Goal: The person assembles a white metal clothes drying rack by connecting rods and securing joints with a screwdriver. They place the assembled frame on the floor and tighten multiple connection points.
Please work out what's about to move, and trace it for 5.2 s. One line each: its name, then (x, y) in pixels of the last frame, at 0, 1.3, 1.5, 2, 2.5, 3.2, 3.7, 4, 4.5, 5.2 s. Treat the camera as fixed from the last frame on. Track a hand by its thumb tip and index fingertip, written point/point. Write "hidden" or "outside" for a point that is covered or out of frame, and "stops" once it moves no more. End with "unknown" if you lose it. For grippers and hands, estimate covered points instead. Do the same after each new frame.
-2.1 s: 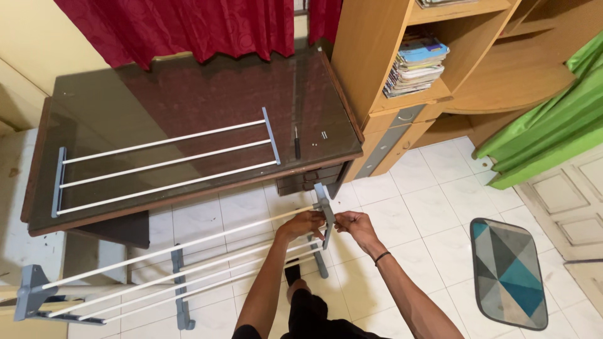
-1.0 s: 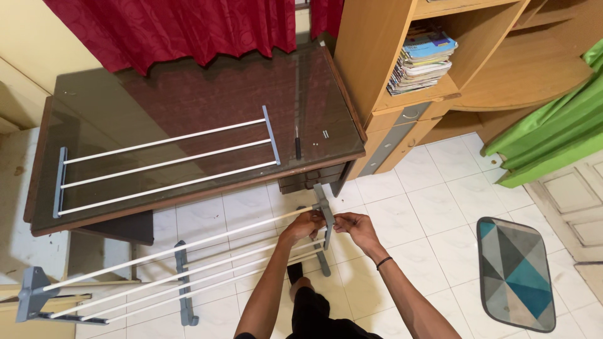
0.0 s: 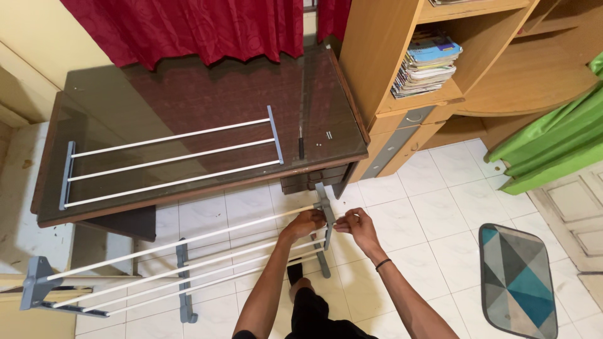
white three-rod rack wing with blue-grey ends: (196, 268) (209, 273) (202, 274) (213, 271) (210, 263) (196, 263) (181, 261) (176, 258) (179, 253) (167, 264)
left hand: (323, 223)/(324, 217) (237, 263)/(239, 253) (194, 276)/(191, 269) (166, 270)/(174, 260) (177, 264)/(180, 257) (102, 289)/(100, 278) (94, 294)/(100, 279) (95, 295)/(99, 276) (93, 298)/(101, 278) (57, 287)/(64, 281)
right hand: (349, 214)/(346, 217) (325, 226)/(320, 230) (322, 224)/(318, 229) (325, 229)/(318, 226) (188, 267)/(180, 259) (184, 260)/(184, 255) (113, 270)/(98, 268) (106, 268)/(91, 269) (86, 267)/(105, 275) (60, 285)/(82, 289)

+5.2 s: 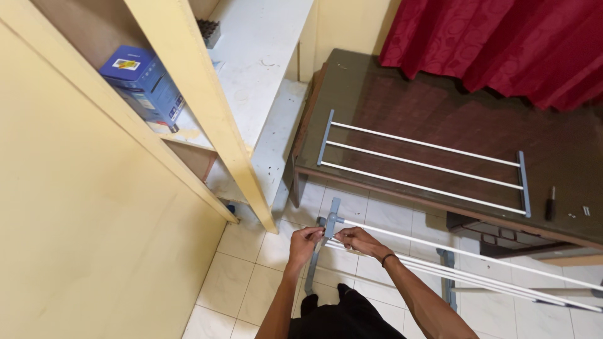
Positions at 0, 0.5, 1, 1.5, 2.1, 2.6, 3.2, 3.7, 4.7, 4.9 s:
white three-rod rack wing with blue-grey ends: (452, 276) (458, 277) (455, 278) (454, 275) (451, 277) (459, 277) (457, 277) (450, 280) (441, 295) (440, 304)
left hand: (321, 233)/(323, 229) (321, 233)/(323, 230) (314, 230)/(316, 230) (332, 249)/(338, 246) (338, 243)/(344, 241) (340, 242)/(345, 241) (341, 246)/(340, 238) (337, 244)/(335, 236) (397, 294)/(403, 283) (390, 300)/(404, 293)
right hand: (335, 235)/(337, 245) (333, 234)/(339, 246) (332, 236)/(340, 248) (344, 235)/(337, 240) (387, 253)/(374, 247) (358, 253)/(358, 242) (415, 273)/(416, 275) (467, 292)/(461, 283) (473, 298)/(465, 296) (476, 300)/(467, 297)

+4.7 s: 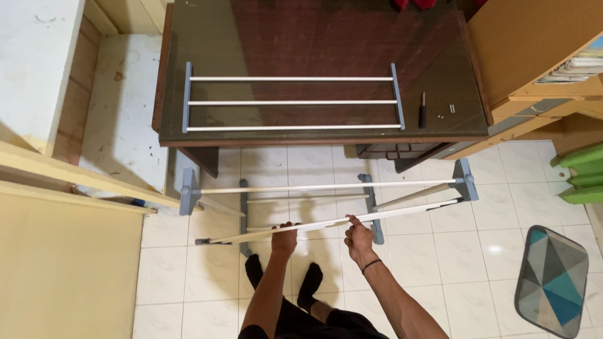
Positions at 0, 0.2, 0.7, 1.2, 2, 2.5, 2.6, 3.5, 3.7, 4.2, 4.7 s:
white three-rod rack wing with blue-grey ends: (330, 223) (329, 232) (328, 251) (326, 236) (338, 235) (368, 226) (363, 232) (323, 273) (327, 267) (323, 223) (308, 142)
left hand: (294, 235)/(300, 222) (288, 243)/(301, 232) (294, 259)/(298, 254) (290, 241)/(296, 238) (302, 234)/(300, 235) (305, 231)/(303, 232) (302, 231)/(301, 232) (283, 272)/(285, 272) (284, 265)/(285, 265) (290, 229)/(279, 222) (271, 150)/(270, 144)
right hand: (351, 218)/(346, 218) (352, 219)/(346, 218) (350, 230)/(344, 231) (355, 220)/(348, 225) (473, 220)/(467, 217) (479, 210)/(461, 212) (475, 213)/(457, 214) (360, 273)/(362, 256) (352, 270)/(350, 258) (357, 221)/(349, 213) (348, 152)/(336, 141)

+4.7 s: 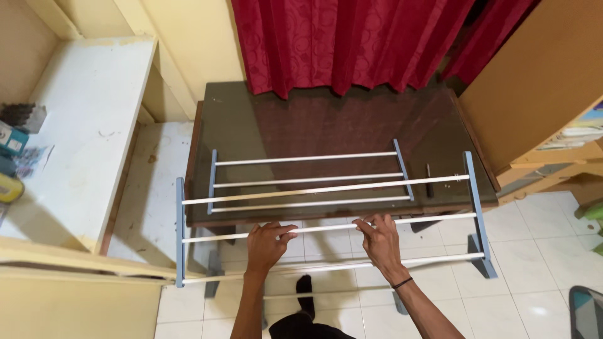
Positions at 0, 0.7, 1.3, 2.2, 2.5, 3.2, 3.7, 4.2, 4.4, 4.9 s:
white three-rod rack wing with blue-grey ends: (330, 227) (315, 183) (310, 180) stops
small silver bolt: hidden hidden hidden hidden hidden (348, 208) (408, 227) (460, 254) (466, 259) (471, 252)
small silver bolt: hidden hidden hidden hidden hidden hidden (394, 225) (434, 251) (439, 250) (452, 249)
left hand: (296, 235)/(294, 229) (283, 186)/(286, 183) (281, 186)/(284, 184) (281, 187)/(285, 181) (279, 185)/(286, 181) (344, 208)/(343, 200) (404, 235)/(399, 221) (442, 261)/(438, 247) (452, 259)/(449, 253) (466, 248)/(460, 243)
right hand: (368, 232)/(355, 222) (342, 183)/(333, 177) (335, 180)/(327, 175) (334, 182)/(329, 177) (330, 174)/(331, 171) (358, 211)/(355, 202) (410, 227)/(409, 222) (464, 255)/(462, 252) (471, 261)/(466, 255) (475, 256)/(470, 249)

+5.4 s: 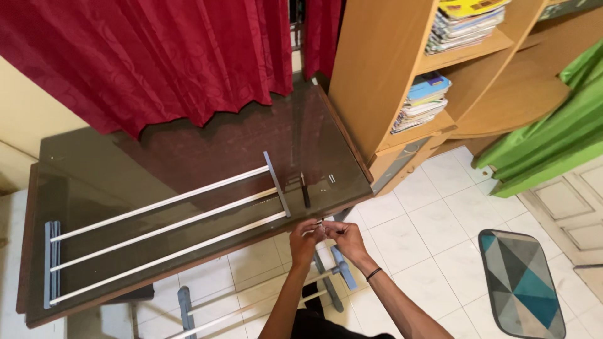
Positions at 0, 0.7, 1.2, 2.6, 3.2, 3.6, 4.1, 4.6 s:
small silver bolt: (325, 225) (330, 204) (341, 208) (322, 190) (323, 195) (325, 196) stops
small silver bolt: (310, 231) (314, 200) (317, 184) stops
left hand: (320, 227)/(316, 220) (312, 204)/(312, 204) (316, 190)/(315, 188) (317, 191)/(319, 187) (320, 197)/(321, 193) stops
right hand: (329, 232)/(322, 225) (335, 208)/(331, 202) (345, 210)/(342, 206) (329, 191)/(328, 185) (329, 193)/(330, 188) (332, 199)/(332, 191) (333, 195)/(335, 186) (335, 193)/(335, 186)

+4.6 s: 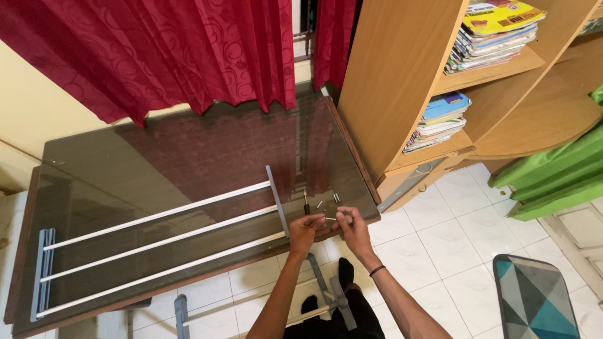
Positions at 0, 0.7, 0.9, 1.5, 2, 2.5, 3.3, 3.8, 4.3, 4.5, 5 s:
small silver bolt: (331, 219) (331, 217) (330, 217) (334, 216) (342, 213) (345, 194) stops
small silver bolt: (319, 203) (319, 203) (319, 203) (319, 203) (319, 203) (319, 201) (342, 211) (344, 217) (336, 211) (334, 213) (337, 221)
left hand: (321, 219)/(325, 216) (322, 217)/(325, 214) (324, 217)/(325, 213) (328, 214)/(330, 211) (322, 217)/(323, 214) (317, 210)/(318, 205) (324, 212)/(324, 201) (327, 213)/(327, 209) (330, 210)/(333, 209) (327, 214)/(331, 211) (330, 218)/(334, 217)
right hand: (338, 217)/(338, 209) (340, 215)/(336, 219) (337, 216)/(335, 223) (339, 219)/(339, 217) (345, 217)/(346, 216) (344, 197)/(349, 199) (342, 213)/(339, 215) (344, 219)/(347, 219) (340, 214)/(340, 208) (337, 218)/(337, 211) (341, 216)/(343, 222)

